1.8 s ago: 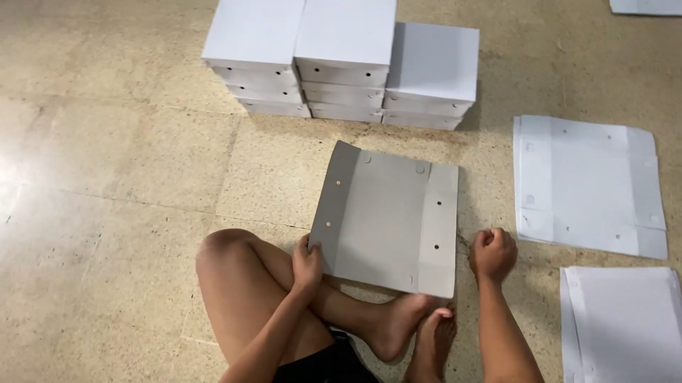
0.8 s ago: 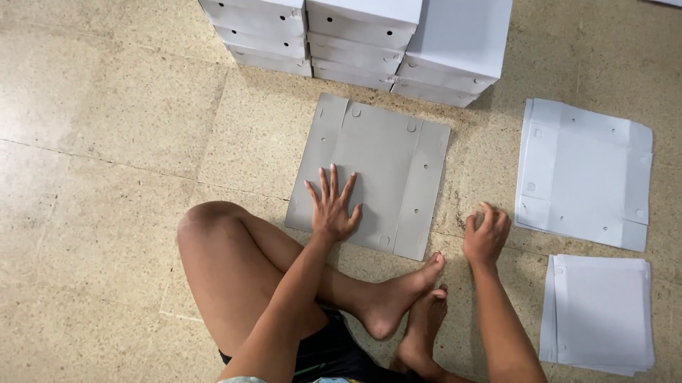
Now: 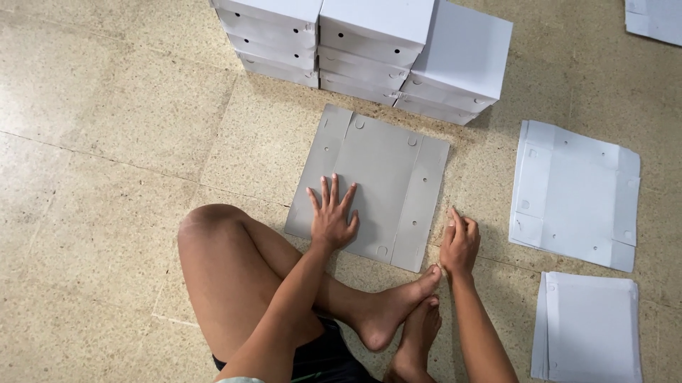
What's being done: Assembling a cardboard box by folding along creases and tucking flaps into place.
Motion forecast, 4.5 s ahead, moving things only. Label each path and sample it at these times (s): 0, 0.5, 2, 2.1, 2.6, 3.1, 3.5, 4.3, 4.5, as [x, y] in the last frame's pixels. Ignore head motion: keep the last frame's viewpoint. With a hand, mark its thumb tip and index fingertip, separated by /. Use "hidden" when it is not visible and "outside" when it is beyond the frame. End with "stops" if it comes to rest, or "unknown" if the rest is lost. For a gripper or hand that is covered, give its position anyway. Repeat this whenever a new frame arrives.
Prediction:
grey and white cardboard box blank: [368, 187] [368, 187] [355, 179] [356, 181] [353, 185] [360, 191] [361, 191] [373, 194] [373, 193]
left hand: [356, 213]/[355, 183] [356, 214]/[356, 184] [376, 235]/[385, 208] [375, 237]/[385, 210] [376, 236]/[384, 208] [372, 214]/[371, 200] [310, 199]/[302, 190] [352, 183]/[355, 174] [352, 180]/[356, 153]
right hand: [453, 223]/[451, 210] [447, 225]/[437, 207] [382, 209]/[391, 179] [398, 175]/[413, 145] [386, 152]/[406, 134] [389, 202]/[399, 181] [388, 203]/[397, 183] [387, 194]/[395, 181] [388, 184]/[394, 168]

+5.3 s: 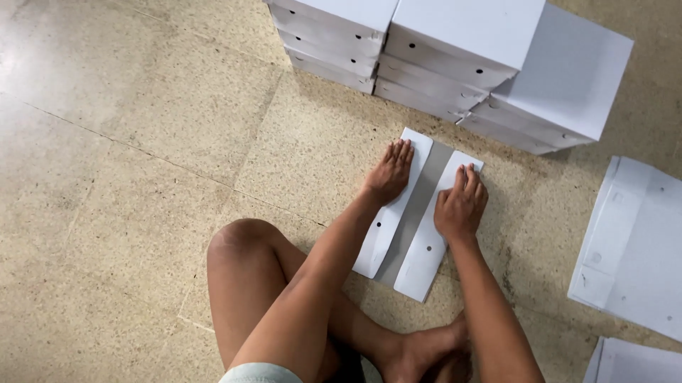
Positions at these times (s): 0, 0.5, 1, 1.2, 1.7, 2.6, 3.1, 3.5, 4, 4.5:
left hand: [406, 173]/[412, 148] [411, 183]/[412, 150] [406, 186]/[415, 170] [393, 207]/[404, 184] [385, 228]/[393, 200] [380, 220]/[390, 203] [378, 217]/[389, 189] [375, 214]/[390, 194] [362, 247]/[373, 216] [362, 237]/[371, 231]
right hand: [450, 191]/[460, 168] [449, 189]/[459, 164] [450, 185]/[454, 177] [445, 183]/[450, 189] [433, 228]/[436, 222] [440, 232]/[435, 224] [440, 231]/[438, 216] [418, 272]/[433, 219] [420, 270]/[444, 224] [423, 270]/[439, 234]

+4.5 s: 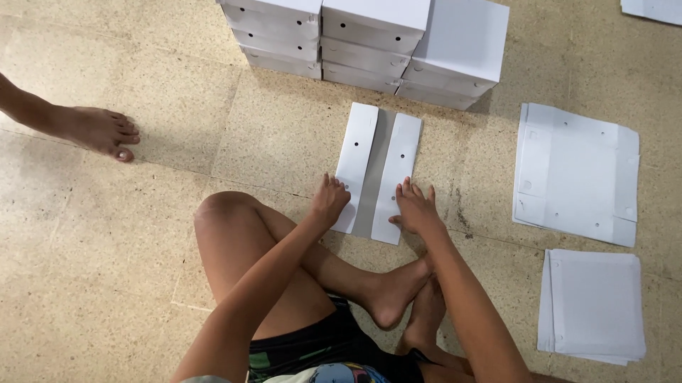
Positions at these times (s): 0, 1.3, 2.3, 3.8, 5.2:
left hand: [333, 203]/[341, 196] [362, 177]/[345, 160] [357, 195]/[357, 171] [342, 147]/[351, 168] [361, 107]/[361, 126]
right hand: [390, 219]/[398, 187] [379, 193]/[369, 206] [384, 191]/[373, 207] [401, 160]/[390, 181] [433, 109]/[419, 127]

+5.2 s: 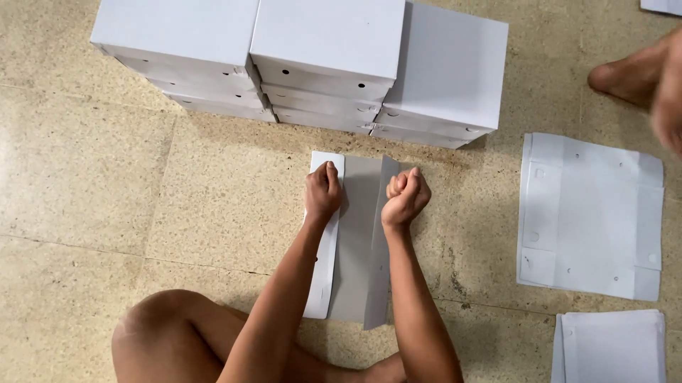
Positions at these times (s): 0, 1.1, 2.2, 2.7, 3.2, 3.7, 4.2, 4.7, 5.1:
grey and white cardboard box blank: [351, 238] [344, 252] [354, 245] [353, 236] [355, 233] [353, 233] [351, 235] [353, 231] [353, 227]
left hand: [327, 164]/[330, 186] [294, 292]/[286, 259] [300, 310]/[311, 269] [287, 298]/[295, 259] [264, 307]/[295, 259] [268, 293]/[292, 258] [280, 277]/[284, 258] [293, 259]/[286, 245] [286, 249]/[293, 231]
right hand: [417, 168]/[401, 190] [368, 292]/[390, 255] [401, 338]/[402, 279] [410, 288]/[429, 254] [392, 303]/[399, 300] [394, 304]/[405, 294] [394, 306]/[404, 299] [394, 303]/[404, 295] [395, 299]/[404, 296]

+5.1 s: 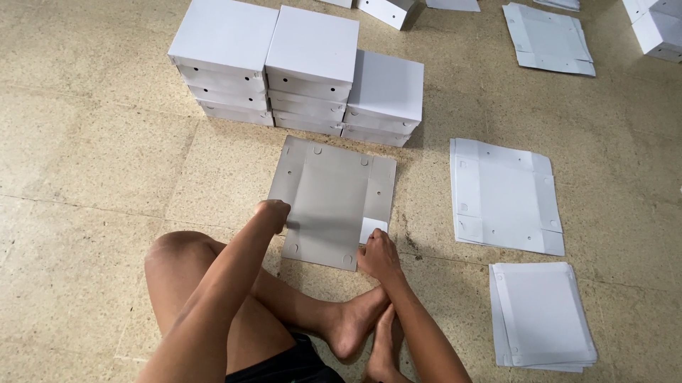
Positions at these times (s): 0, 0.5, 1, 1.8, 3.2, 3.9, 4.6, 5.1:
grey and white cardboard box blank: [330, 202] [331, 201] [331, 201] [331, 201] [333, 190] [334, 178] stops
left hand: [277, 229]/[282, 215] [277, 226]/[282, 212] [271, 212]/[289, 199] [287, 217]/[290, 210] [299, 213]/[300, 193] [306, 226]/[326, 209] stops
right hand: [363, 248]/[370, 248] [364, 247]/[371, 249] [368, 249]/[371, 243] [375, 239]/[373, 235] [345, 218]/[359, 207] [352, 197]/[345, 206] [352, 193]/[339, 211] [349, 197]/[339, 214]

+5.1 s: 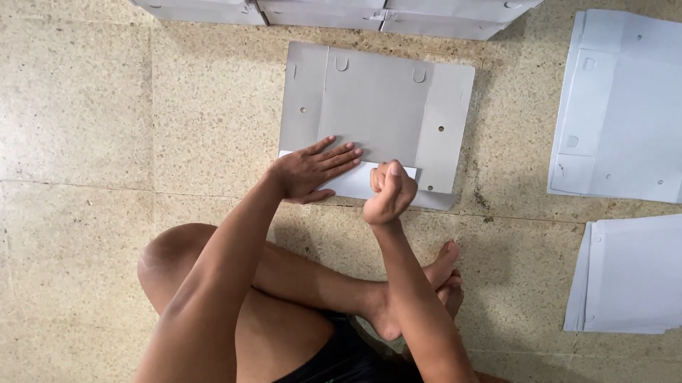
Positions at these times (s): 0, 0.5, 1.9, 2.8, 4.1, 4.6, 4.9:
grey and white cardboard box blank: [375, 126] [375, 130] [371, 137] [372, 131] [372, 134] stops
left hand: [333, 195]/[359, 162] [335, 195]/[361, 164] [397, 230]/[412, 197] [409, 226]/[418, 193] [335, 158]/[326, 164] [336, 158]/[347, 129] [336, 159]/[348, 129]
right hand: [397, 165]/[381, 190] [371, 156]/[361, 175] [427, 165]/[427, 180] [447, 152]/[438, 172] [399, 152]/[400, 170] [394, 151]/[397, 159] [351, 178]/[360, 144]

